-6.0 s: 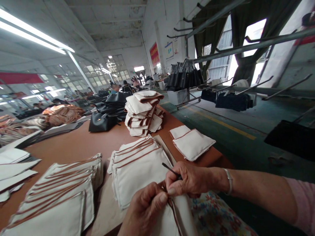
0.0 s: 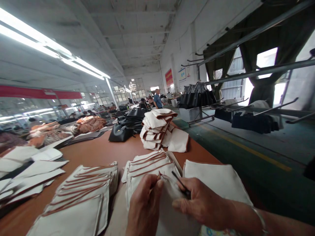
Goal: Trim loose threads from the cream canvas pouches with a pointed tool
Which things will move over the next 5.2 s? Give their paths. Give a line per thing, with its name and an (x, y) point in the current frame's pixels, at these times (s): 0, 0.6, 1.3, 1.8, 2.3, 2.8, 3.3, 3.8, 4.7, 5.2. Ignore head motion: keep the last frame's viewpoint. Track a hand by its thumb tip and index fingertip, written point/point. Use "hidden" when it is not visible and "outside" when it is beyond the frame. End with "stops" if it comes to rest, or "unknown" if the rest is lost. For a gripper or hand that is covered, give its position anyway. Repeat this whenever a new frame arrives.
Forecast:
thin dark pointed tool: (180, 183) (170, 181) (172, 200) (171, 211) (173, 185) (179, 187) (181, 195) (177, 186) (176, 165) (176, 168)
cream canvas pouch with brown trim: (173, 211) (163, 223) (176, 223) (175, 229) (179, 229) (178, 231) (178, 233) (180, 229) (176, 215) (172, 222)
left hand: (161, 183)/(161, 190) (160, 200)/(158, 205) (171, 201)/(170, 204) (173, 200)/(171, 208) (176, 207)/(173, 217) (173, 206)/(170, 215) (174, 208)/(172, 223) (173, 206)/(167, 218) (157, 208)/(159, 226) (170, 221)/(166, 220)
right hand: (176, 210)/(180, 205) (167, 210)/(161, 204) (176, 199)/(173, 201) (175, 204)/(173, 204) (178, 203)/(175, 202) (177, 201)/(171, 205) (178, 207)/(175, 208) (176, 205)/(180, 209) (173, 186)/(175, 183) (174, 190)/(167, 181)

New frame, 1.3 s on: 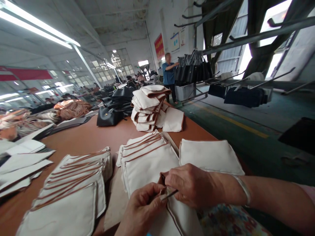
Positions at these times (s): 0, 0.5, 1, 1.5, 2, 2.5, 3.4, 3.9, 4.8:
thin dark pointed tool: (170, 195) (170, 205) (170, 175) (177, 177) (181, 187) (176, 178) (173, 153) (174, 158) (179, 169)
cream canvas pouch with brown trim: (176, 218) (175, 222) (179, 221) (178, 225) (179, 227) (181, 224) (176, 212) (173, 226) (181, 216)
left hand: (170, 198)/(168, 198) (172, 195)/(169, 201) (175, 202)/(172, 210) (173, 203)/(169, 211) (173, 203)/(171, 217) (173, 204)/(165, 216) (151, 219)/(156, 234) (170, 235)/(164, 227) (173, 196)/(174, 208)
right hand: (175, 192)/(171, 195) (174, 196)/(172, 196) (177, 194)/(174, 194) (176, 194)/(169, 199) (179, 203)/(174, 204) (176, 205)/(181, 203) (171, 179)/(173, 173) (173, 188)/(163, 175) (179, 188)/(181, 189)

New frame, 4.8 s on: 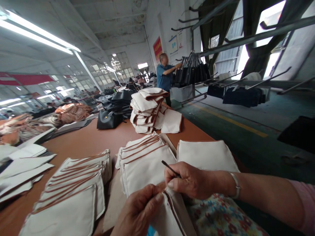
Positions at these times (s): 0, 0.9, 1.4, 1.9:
thin dark pointed tool: (171, 169) (172, 170) (177, 174) hidden
cream canvas pouch with brown trim: (173, 214) (180, 216) (180, 219) (180, 223)
left hand: (165, 195)/(166, 207) (172, 194)/(171, 203) (170, 197)/(170, 203) unknown
right hand: (171, 187)/(173, 188) (169, 195)/(171, 188) (173, 196)/(172, 195) (180, 201)/(182, 202)

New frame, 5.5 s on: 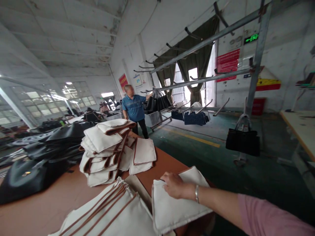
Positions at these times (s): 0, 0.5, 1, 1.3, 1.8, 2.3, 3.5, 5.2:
thin dark pointed tool: hidden (165, 180) (171, 205) (174, 215) outside outside hidden (174, 213)
cream canvas pouch with brown trim: (180, 202) (183, 207) outside outside outside outside outside outside
right hand: (165, 188)/(163, 184) (164, 187)/(163, 187) outside outside outside outside outside outside

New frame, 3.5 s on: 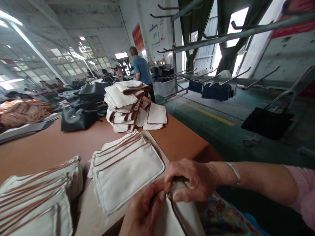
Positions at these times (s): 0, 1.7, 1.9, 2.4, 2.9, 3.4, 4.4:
thin dark pointed tool: hidden (174, 153) (174, 149) (174, 141) (163, 158) (164, 165) (170, 163)
cream canvas pouch with brown trim: (179, 216) (182, 205) (186, 207) (166, 201) (177, 209) (178, 210) (174, 206)
left hand: (168, 193)/(170, 202) (156, 206)/(153, 217) (174, 187)/(171, 202) outside/(139, 226) (167, 227)/(163, 208) (161, 197)/(159, 201) (168, 193)/(162, 203)
right hand: (175, 195)/(169, 189) (175, 173)/(174, 170) (166, 197)/(147, 171) (172, 158)/(172, 156) (163, 181)/(154, 173) (163, 189)/(166, 189) (163, 187)/(167, 185)

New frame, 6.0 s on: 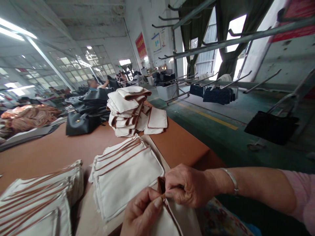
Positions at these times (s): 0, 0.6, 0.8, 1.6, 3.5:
thin dark pointed tool: hidden (169, 170) (169, 168) (172, 172) (159, 101)
cream canvas pouch with brown trim: (177, 218) (175, 217) (173, 218) (172, 217) (160, 112)
left hand: (163, 198)/(158, 211) (162, 203)/(156, 199) (161, 202)/(157, 205) (153, 187)/(159, 204) (139, 175)/(136, 170)
right hand: (168, 198)/(174, 198) (164, 193)/(170, 197) (164, 191)/(170, 196) (169, 192)/(177, 196) (162, 106)/(159, 104)

